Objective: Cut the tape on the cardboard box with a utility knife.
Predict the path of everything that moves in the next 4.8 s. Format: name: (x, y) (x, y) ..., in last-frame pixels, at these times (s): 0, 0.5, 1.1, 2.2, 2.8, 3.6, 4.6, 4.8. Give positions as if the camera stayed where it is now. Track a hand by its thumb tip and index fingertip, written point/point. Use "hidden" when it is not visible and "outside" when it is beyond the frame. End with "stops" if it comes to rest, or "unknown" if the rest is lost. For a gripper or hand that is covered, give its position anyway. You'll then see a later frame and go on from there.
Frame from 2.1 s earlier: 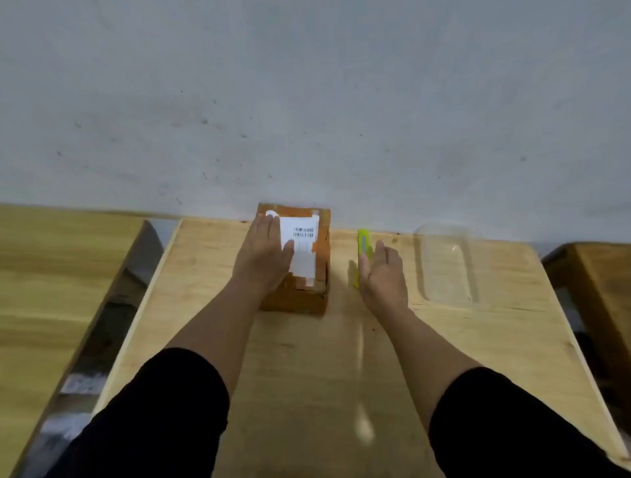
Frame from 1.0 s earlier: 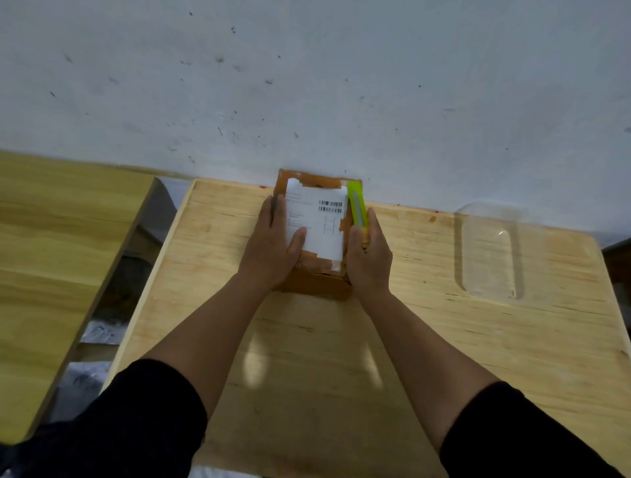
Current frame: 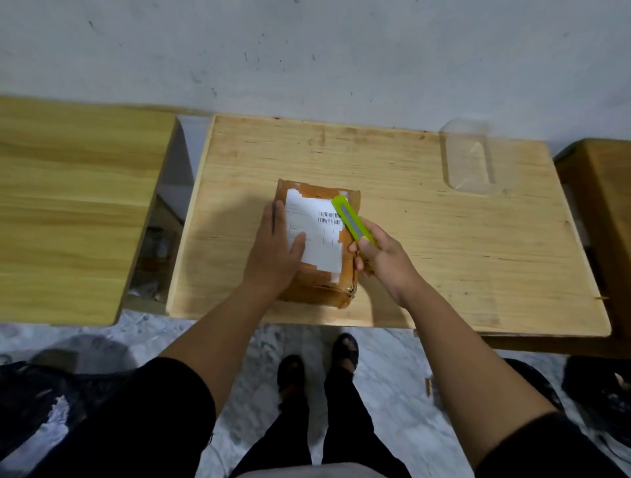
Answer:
lime green utility knife: (354, 224) (363, 219) (339, 168) (357, 174) (385, 178) (377, 249) (381, 280) (335, 284)
left hand: (300, 230)/(275, 197) (300, 228)/(276, 194) (312, 206)/(281, 181) (307, 205)/(279, 176) (307, 208)/(281, 177) (297, 226)/(276, 192) (298, 226)/(276, 195) (292, 227)/(277, 195)
right hand: (361, 240)/(354, 217) (365, 225)/(365, 211) (348, 165)/(337, 160) (367, 172)/(353, 166) (393, 179)/(383, 171) (386, 252)/(390, 233) (389, 289)/(384, 263) (352, 291)/(337, 268)

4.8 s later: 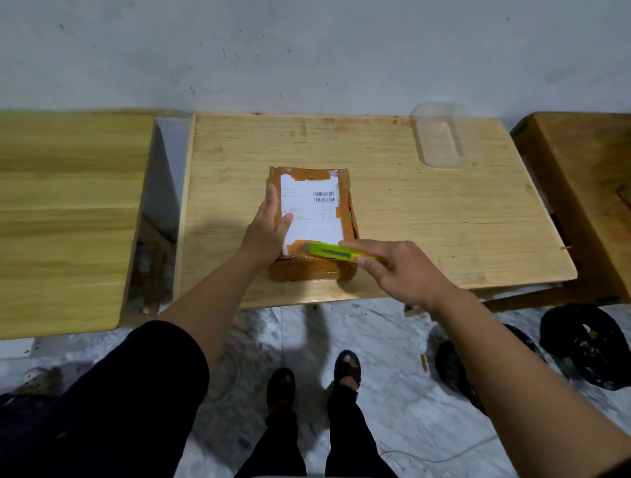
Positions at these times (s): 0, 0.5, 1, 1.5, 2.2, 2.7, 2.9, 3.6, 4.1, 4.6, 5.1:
lime green utility knife: (340, 253) (329, 248) (332, 249) (356, 249) (367, 234) (359, 228) (361, 228) (365, 236) (378, 175) (368, 137) (365, 133)
left hand: (289, 210)/(270, 182) (289, 212)/(269, 183) (288, 211)/(268, 183) (290, 211)/(270, 183) (290, 211)/(269, 183) (290, 212)/(269, 182) (290, 212)/(269, 183) (290, 212)/(269, 184) (295, 198)/(272, 169) (298, 196)/(273, 172) (302, 194)/(275, 170)
right hand: (356, 257)/(340, 239) (344, 247)/(320, 236) (347, 245)/(321, 236) (370, 244)/(344, 234) (376, 236)/(365, 223) (366, 239)/(363, 221) (365, 246)/(359, 219) (361, 249)/(370, 222) (381, 194)/(381, 177) (370, 150)/(371, 143) (354, 158)/(351, 153)

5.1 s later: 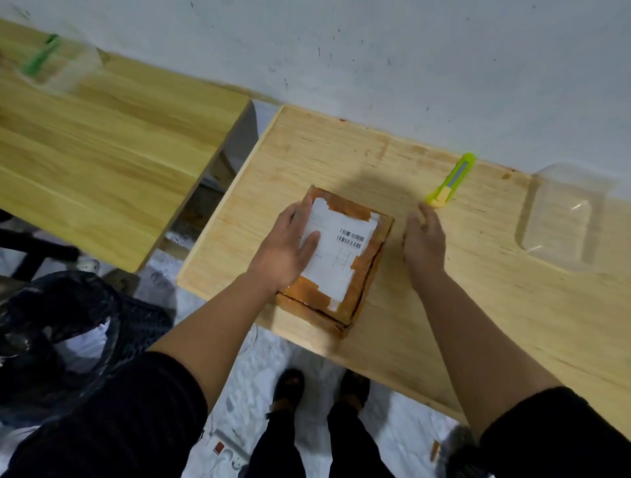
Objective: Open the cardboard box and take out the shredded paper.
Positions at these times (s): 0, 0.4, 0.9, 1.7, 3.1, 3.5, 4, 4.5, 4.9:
taped cardboard box: (333, 258) (329, 259) (378, 240) (379, 241) (392, 229) stops
bundle of white shredded paper: hidden hidden hidden (362, 261) (385, 246) (383, 247) (381, 252) (387, 237) (442, 218)
left hand: (321, 229)/(309, 191) (303, 309)/(298, 230) (316, 225)/(310, 202) (334, 255)/(328, 216) (367, 276)/(388, 200) (373, 278)/(386, 209) (381, 266)/(389, 219) (375, 261)/(395, 194) (420, 241)/(460, 168)
right hand: (411, 208)/(419, 199) (374, 227)/(385, 208) (417, 277)/(442, 273) (418, 273)/(429, 281) (374, 279)/(399, 205) (384, 263)/(396, 208) (379, 272)/(394, 217) (371, 265)/(398, 191) (437, 253)/(474, 165)

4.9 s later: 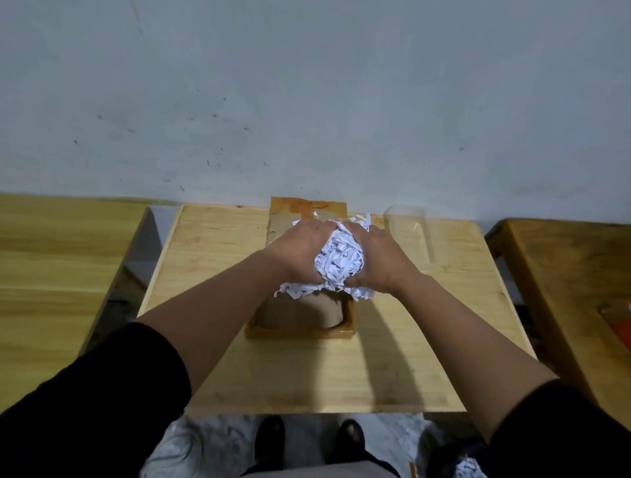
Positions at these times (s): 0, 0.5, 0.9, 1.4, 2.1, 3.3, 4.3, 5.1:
bundle of white shredded paper: (337, 258) (429, 296) (423, 310) (426, 313) (433, 310) (433, 310) (422, 312) (419, 311)
left hand: (329, 278)/(335, 223) (440, 319)/(427, 298) (437, 332)/(417, 283) (430, 297)/(411, 277) (361, 279)/(342, 266) (260, 290)/(252, 267) (427, 309)/(419, 302) (443, 314)/(434, 303)
right hand: (342, 283)/(342, 220) (439, 319)/(428, 265) (435, 330)/(434, 286) (455, 308)/(450, 276) (397, 282)/(396, 260) (269, 280)/(269, 277) (438, 307)/(431, 293) (448, 316)/(441, 306)

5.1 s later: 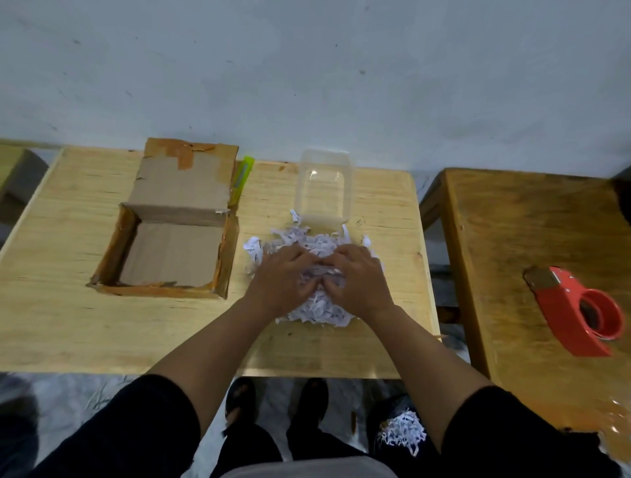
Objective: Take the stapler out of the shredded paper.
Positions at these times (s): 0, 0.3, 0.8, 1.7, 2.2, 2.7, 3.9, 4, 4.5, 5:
left hand: (316, 277)/(316, 264) (285, 281)/(294, 262) (310, 289)/(315, 259) (327, 274)/(323, 256) (328, 282)/(316, 256) (300, 275)/(292, 277) (323, 274)/(321, 250) (317, 273)/(308, 249) (312, 280)/(302, 281) (302, 274)/(297, 256)
right hand: (324, 279)/(325, 268) (353, 278)/(354, 267) (354, 283)/(353, 271) (347, 271)/(346, 262) (355, 277)/(361, 259) (357, 277)/(359, 286) (355, 264)/(349, 264) (355, 265)/(350, 266) (338, 267)/(342, 262) (336, 275)/(344, 259)

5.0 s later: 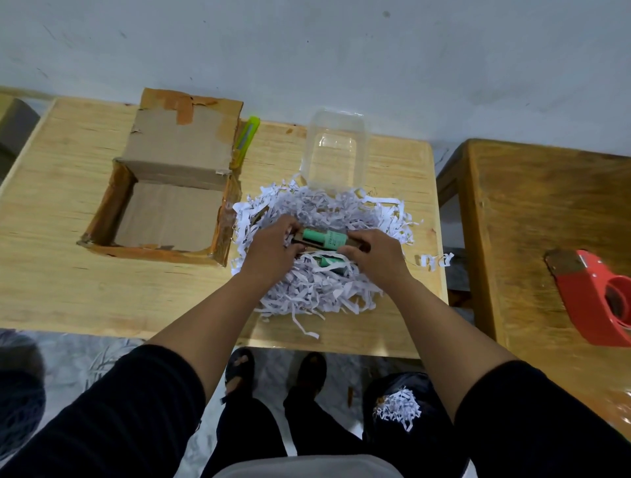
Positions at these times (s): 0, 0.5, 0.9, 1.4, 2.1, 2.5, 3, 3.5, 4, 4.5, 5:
bundle of white shredded paper: (319, 251) (318, 251) (317, 252) (312, 253) (314, 251) (317, 250) (314, 249) (305, 249) (301, 249) (303, 252) (305, 252)
mint green stapler: (328, 239) (328, 236) (328, 234) (347, 226) (412, 179) (399, 159) (391, 162) stops
left hand: (303, 244)/(299, 225) (301, 237)/(300, 217) (303, 238)/(300, 219) (302, 242)/(299, 224) (299, 242)/(298, 225) (298, 241)/(299, 226) (301, 238)/(303, 220) (314, 267)/(322, 245) (323, 271)/(333, 246) (300, 277)/(294, 268) (303, 274)/(308, 240)
right hand: (339, 246)/(349, 231) (341, 245)/(349, 230) (347, 247)/(349, 231) (356, 249)/(370, 233) (407, 198)/(425, 195) (400, 175)/(415, 173) (401, 192)/(403, 188) (341, 256)/(341, 255) (336, 270)/(351, 241) (335, 270)/(354, 247) (351, 275)/(356, 251)

